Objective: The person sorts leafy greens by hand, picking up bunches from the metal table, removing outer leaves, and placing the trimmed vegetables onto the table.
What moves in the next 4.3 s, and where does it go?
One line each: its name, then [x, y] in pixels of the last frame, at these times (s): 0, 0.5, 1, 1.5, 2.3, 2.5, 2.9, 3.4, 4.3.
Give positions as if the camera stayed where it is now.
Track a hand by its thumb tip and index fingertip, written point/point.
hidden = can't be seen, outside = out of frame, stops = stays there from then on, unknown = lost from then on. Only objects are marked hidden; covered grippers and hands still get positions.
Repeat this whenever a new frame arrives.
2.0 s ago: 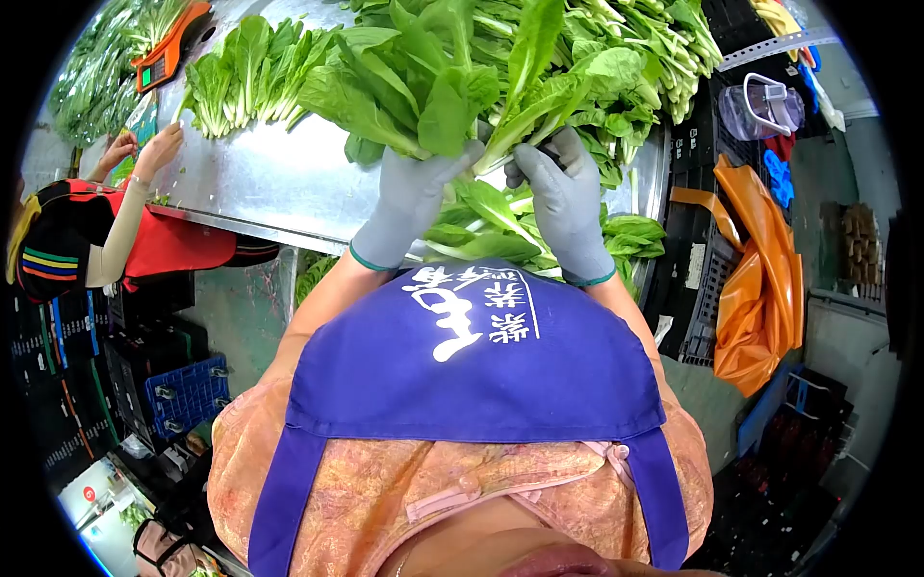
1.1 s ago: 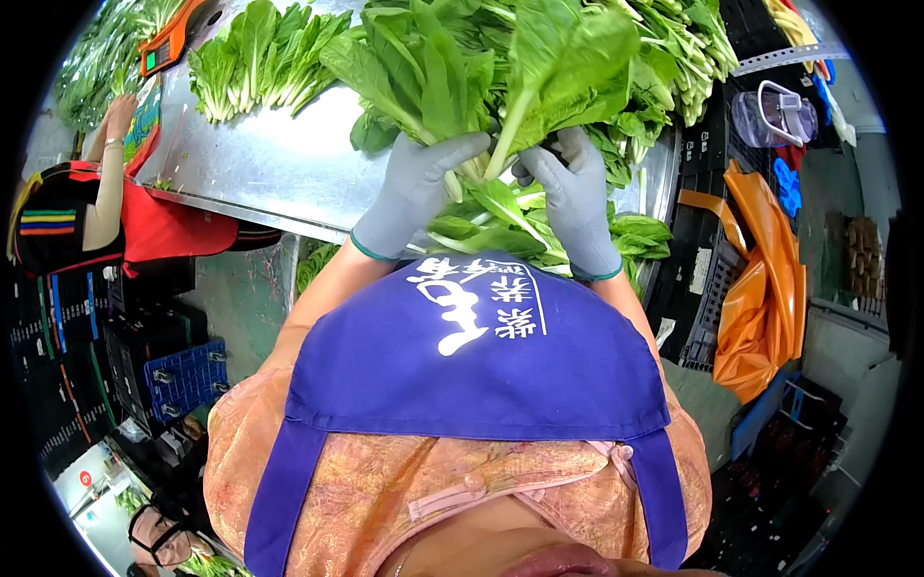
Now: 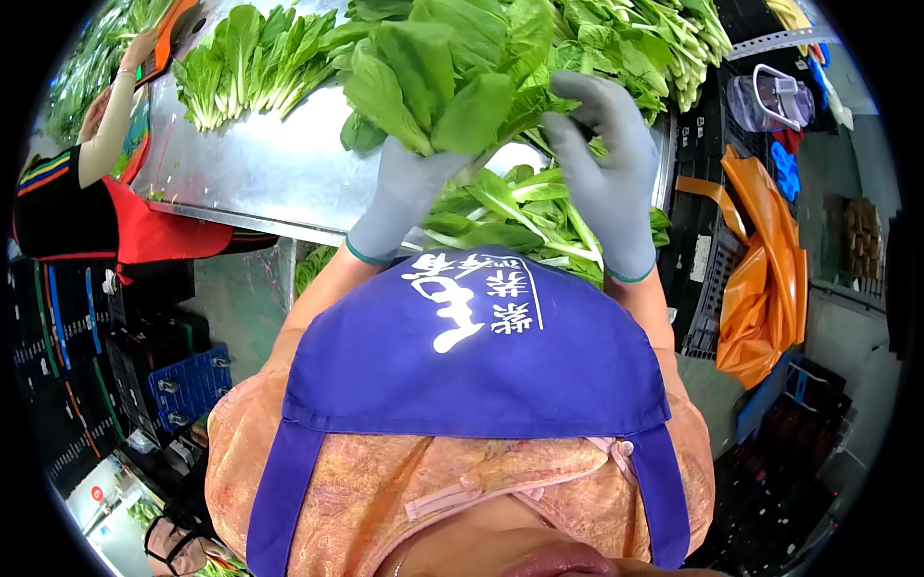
bunch of leafy greens: [450, 87] [463, 100] [483, 109] [454, 80] [462, 92] [444, 96] [319, 70] [272, 72] [432, 82]
left hand: [472, 151]/[463, 113] [480, 171]/[488, 132] [473, 193]/[490, 157] [481, 161]/[472, 126] [476, 170]/[486, 139] [467, 178]/[470, 131] [344, 135]/[334, 105] [310, 113]/[319, 90] [423, 118]/[451, 103]
right hand: [549, 121]/[564, 81] [534, 136]/[529, 117] [588, 102]/[581, 95] [492, 164]/[502, 129] [481, 169]/[480, 140] [469, 185]/[456, 142] [464, 191]/[448, 139] [477, 183]/[471, 139] [476, 141]/[470, 100]

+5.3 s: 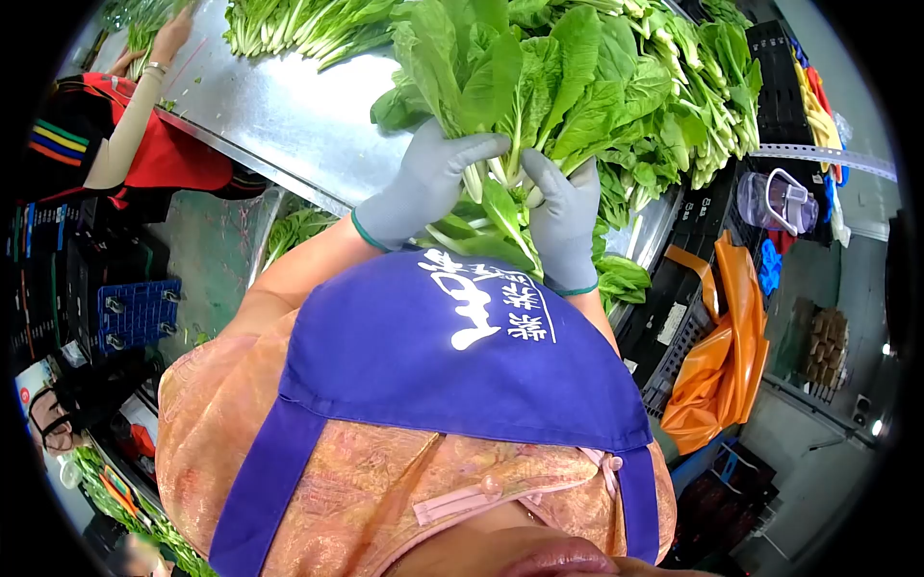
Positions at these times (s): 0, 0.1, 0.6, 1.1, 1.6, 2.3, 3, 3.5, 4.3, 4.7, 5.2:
bunch of leafy greens: [520, 94] [516, 94] [526, 80] [518, 90] [530, 81] [520, 85] [514, 91] [508, 93] [492, 76] [390, 52] outside
left hand: [498, 156]/[504, 144] [490, 147]/[506, 142] [512, 146]/[516, 136] [499, 150]/[507, 133] [512, 152]/[523, 134] [503, 144]/[512, 133] [485, 117]/[515, 109] [479, 154]/[505, 130] [521, 171]/[510, 100] [464, 155]/[453, 97] [346, 8]/outside
right hand: [531, 157]/[546, 129] [533, 159]/[546, 133] [524, 157]/[545, 127] [538, 154]/[551, 128] [502, 163]/[532, 121] [532, 160]/[544, 132] [531, 162]/[541, 132] [505, 165]/[519, 135] [479, 192]/[485, 158] [430, 208]/[450, 146] [471, 208]/[473, 161]

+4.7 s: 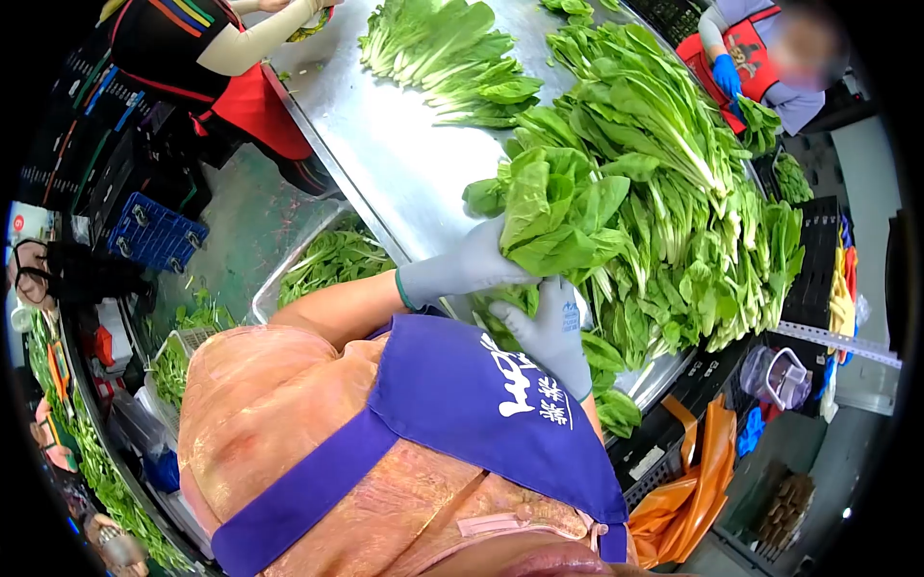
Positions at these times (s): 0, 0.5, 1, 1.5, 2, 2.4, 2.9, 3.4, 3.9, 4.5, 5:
bunch of leafy greens: [560, 213] [481, 48] [475, 47] [452, 49] stops
single bok choy plant: hidden hidden hidden hidden hidden hidden hidden [398, 19] [447, 1] [707, 208] [662, 144]
left hand: [544, 279]/[552, 221] [484, 80]/[453, 36] [496, 88]/[470, 47] [509, 130]/[508, 122] [486, 93]/[481, 83] [480, 91]/[481, 88] [452, 77]/[455, 74] [411, 46]/[409, 44] [438, 25]/[440, 26] [628, 233]/[629, 216] [625, 209]/[623, 204]
right hand: [496, 309]/[531, 261] [524, 317]/[540, 276] [527, 314]/[540, 284] [522, 315]/[532, 285] [533, 316]/[546, 289] [531, 320]/[545, 292] [527, 324]/[541, 296] [526, 321]/[540, 293] [541, 316]/[552, 287] [665, 284]/[713, 249] [615, 318]/[622, 298]

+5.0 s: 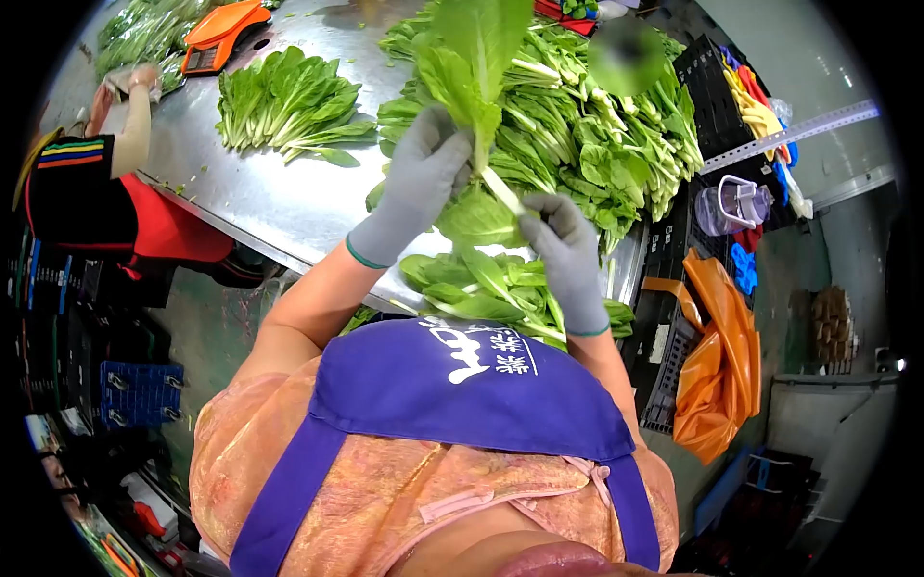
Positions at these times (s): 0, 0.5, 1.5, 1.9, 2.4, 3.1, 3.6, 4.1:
single bok choy plant: [474, 65] [579, 171] [309, 41] [285, 93] hidden hidden hidden hidden
pile of loose outer leaves: [498, 291] [498, 291] [498, 291] [498, 291] [498, 291] [526, 311] [500, 303] [505, 222]
single outer leaf: [484, 213] [557, 272] hidden hidden hidden hidden hidden hidden
left hand: [469, 128]/[470, 127] [505, 193]/[510, 177] [303, 97]/[296, 87] [294, 135]/[297, 125] [340, 177]/[333, 174] [484, 324]/[528, 278] [506, 310]/[508, 267] [444, 287]/[438, 224]
right hand: [524, 221]/[523, 203] [594, 212]/[608, 187] [573, 277]/[574, 267] [569, 273]/[570, 262] [624, 293]/[632, 288] [539, 356]/[576, 311] [502, 311]/[530, 275] [502, 265]/[524, 225]

